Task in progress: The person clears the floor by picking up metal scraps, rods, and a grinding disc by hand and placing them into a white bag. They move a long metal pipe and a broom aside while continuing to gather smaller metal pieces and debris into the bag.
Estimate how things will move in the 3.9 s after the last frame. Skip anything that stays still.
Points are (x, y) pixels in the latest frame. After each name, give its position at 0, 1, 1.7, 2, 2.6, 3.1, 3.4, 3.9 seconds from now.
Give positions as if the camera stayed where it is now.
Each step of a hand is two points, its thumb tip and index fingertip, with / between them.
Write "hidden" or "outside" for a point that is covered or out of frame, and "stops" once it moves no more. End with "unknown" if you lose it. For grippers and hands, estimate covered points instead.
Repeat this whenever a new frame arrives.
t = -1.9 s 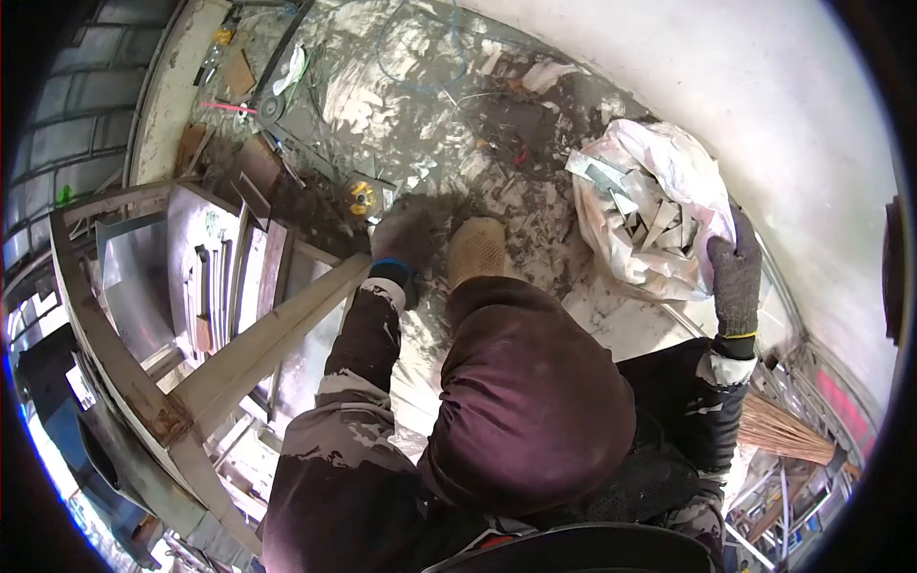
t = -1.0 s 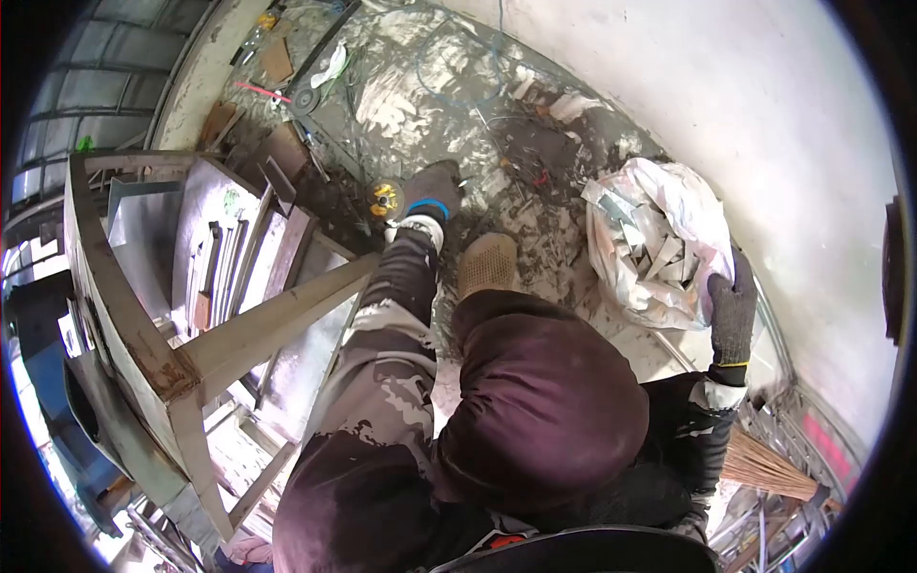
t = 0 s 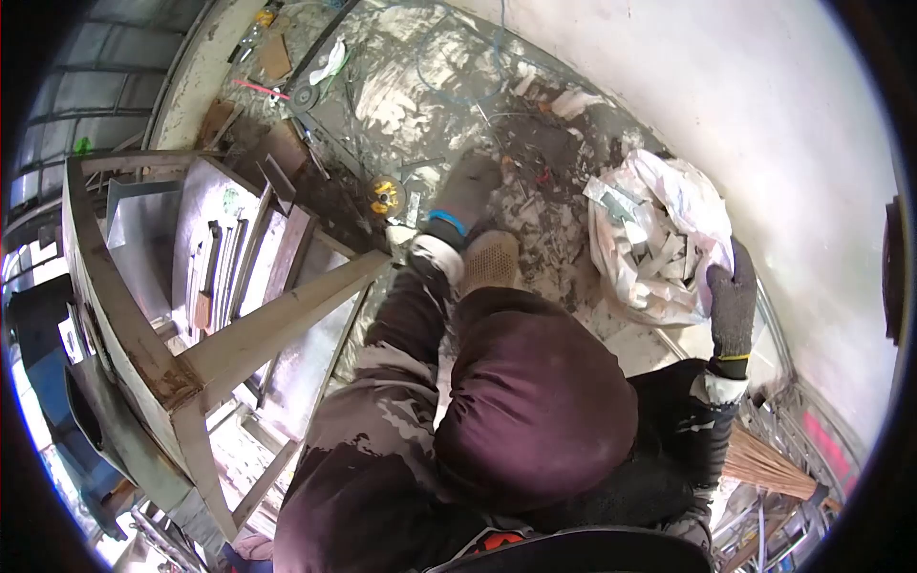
short shiny metal tube: hidden hidden (348, 158) (348, 158) (329, 139) (539, 191) (630, 227) (630, 227)
left hand: (494, 178)/(499, 171) (358, 138)/(350, 141) (307, 116)/(295, 124) (333, 136)/(334, 130) (355, 142)/(348, 140) (389, 151)/(375, 154) (372, 186)/(364, 187) (391, 154)/(405, 154)
right hand: (717, 271)/(723, 238) (714, 266)/(720, 232) (709, 242)/(719, 211) (709, 243)/(715, 211) (714, 259)/(718, 227) (710, 262)/(716, 229) (711, 262)/(714, 228) (720, 257)/(729, 227)

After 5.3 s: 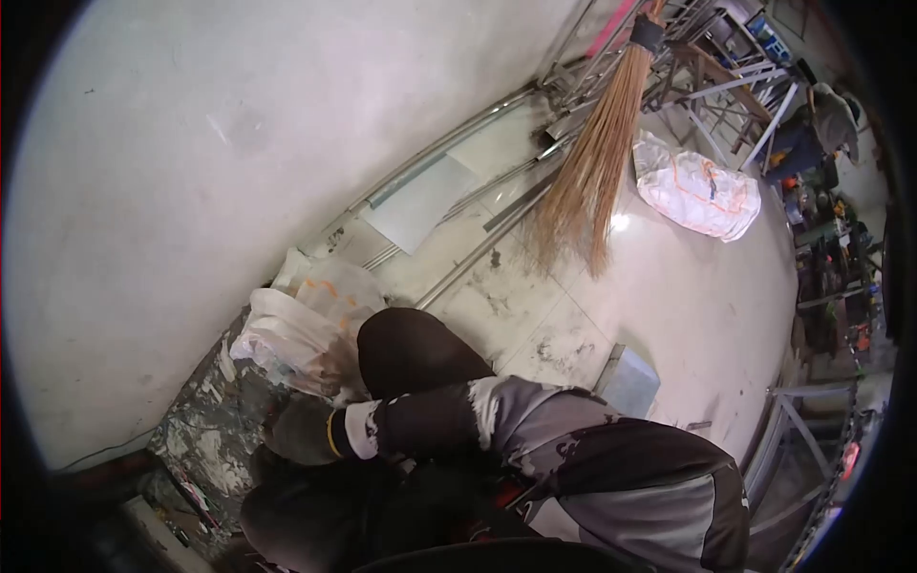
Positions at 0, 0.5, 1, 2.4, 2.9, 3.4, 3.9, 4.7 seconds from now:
white plastic sack: (308, 329) (308, 329) (308, 329) (284, 366) (278, 370) (257, 379) (195, 406) (195, 406)
long dark metal bar: hidden (408, 252) (476, 203) hidden hidden hidden hidden hidden
left hand: (295, 431)/(293, 426) (318, 390)/(318, 383) (389, 334)/(394, 325) (258, 502)/(265, 506) (230, 487)/(230, 492) (209, 488)/(214, 492) (197, 495)/(200, 503) (203, 521)/(196, 520)
right hand: (294, 441)/(281, 432) (469, 276)/(457, 269) (498, 240)/(495, 234) (265, 344)/(242, 334) (260, 340)/(244, 329) (248, 352)/(238, 336) (67, 372)/(57, 374) unknown

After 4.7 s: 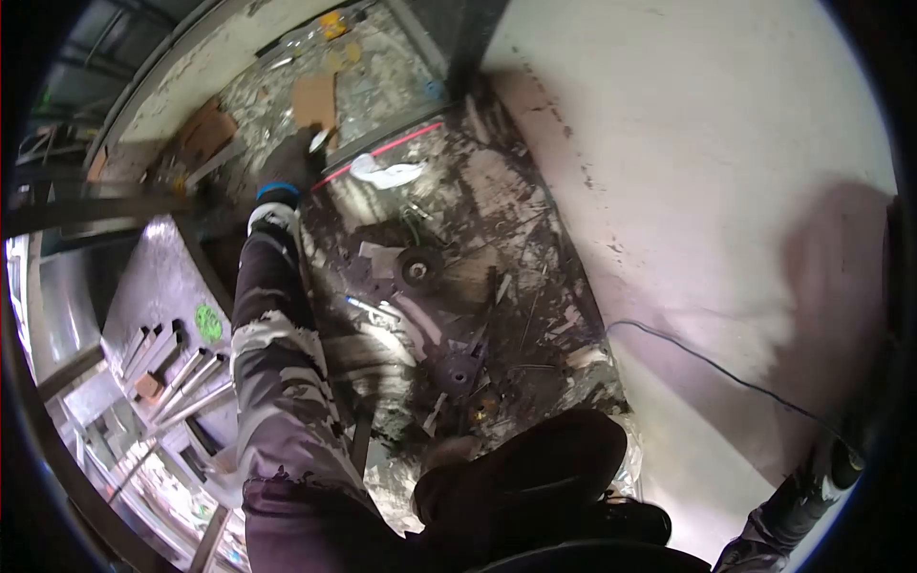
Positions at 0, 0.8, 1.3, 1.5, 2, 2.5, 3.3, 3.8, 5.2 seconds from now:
white plastic sack: (628, 461) (628, 461) (628, 461) (628, 461) (628, 461) (628, 461) (601, 468) (589, 493) (622, 464)
flat grey metal strip: (212, 165) (212, 165) (212, 165) (212, 165) (212, 165) (269, 180) (475, 245) (558, 514) hidden
left hand: (319, 153)/(318, 127) (299, 87)/(281, 70) (305, 85)/(294, 78) (292, 97)/(287, 101) (265, 163)/(235, 150) (237, 194)/(223, 189) (462, 224)/(448, 212) (556, 488)/(563, 480) (481, 410)/(486, 380)

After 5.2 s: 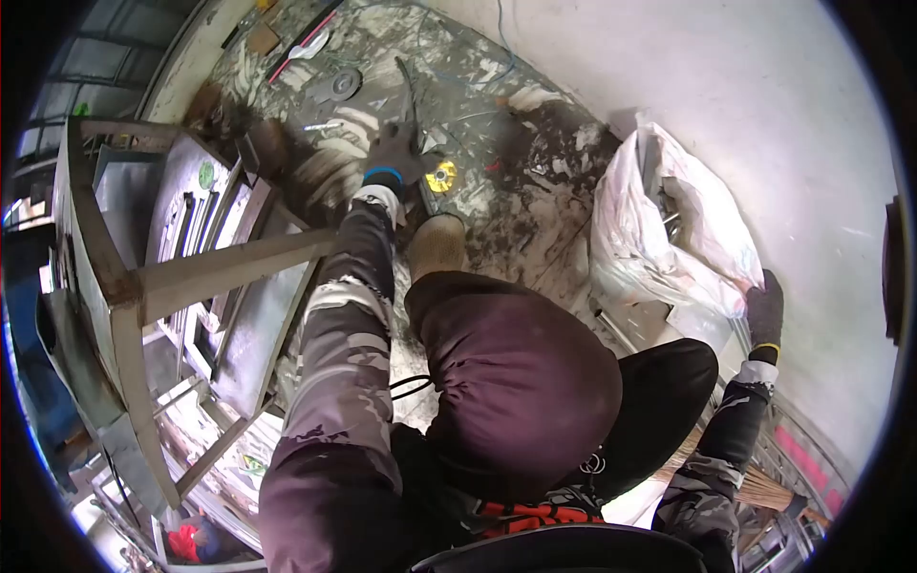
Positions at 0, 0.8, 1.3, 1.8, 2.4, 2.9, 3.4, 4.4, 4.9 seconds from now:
white plastic sack: (671, 226) (657, 217) (656, 213) (665, 215) (669, 217) (679, 220) (674, 224) (663, 218) (663, 223)
long thin metal strip: (407, 95) (403, 98) (435, 93) (443, 142) (323, 117) (425, 145) (649, 197) stops
tapered shiny sheet metal scrap: hidden (460, 197) (460, 197) (460, 197) (460, 197) (460, 197) (465, 192) (475, 181) (415, 176)
left hand: (423, 156)/(409, 120) (409, 138)/(389, 124) (445, 146)/(412, 131) (418, 179)/(412, 183) (374, 147)/(375, 143) (419, 137)/(426, 128) (511, 198)/(503, 202) (467, 196)/(463, 177) (397, 170)/(402, 169)
right hand: (746, 286)/(750, 276) (746, 282)/(750, 265) (739, 280)/(743, 263) (742, 268)/(745, 254) (697, 230)/(679, 187) (714, 194)/(710, 158) (719, 209)/(719, 174) (725, 241)/(723, 198) (720, 238)/(719, 194)

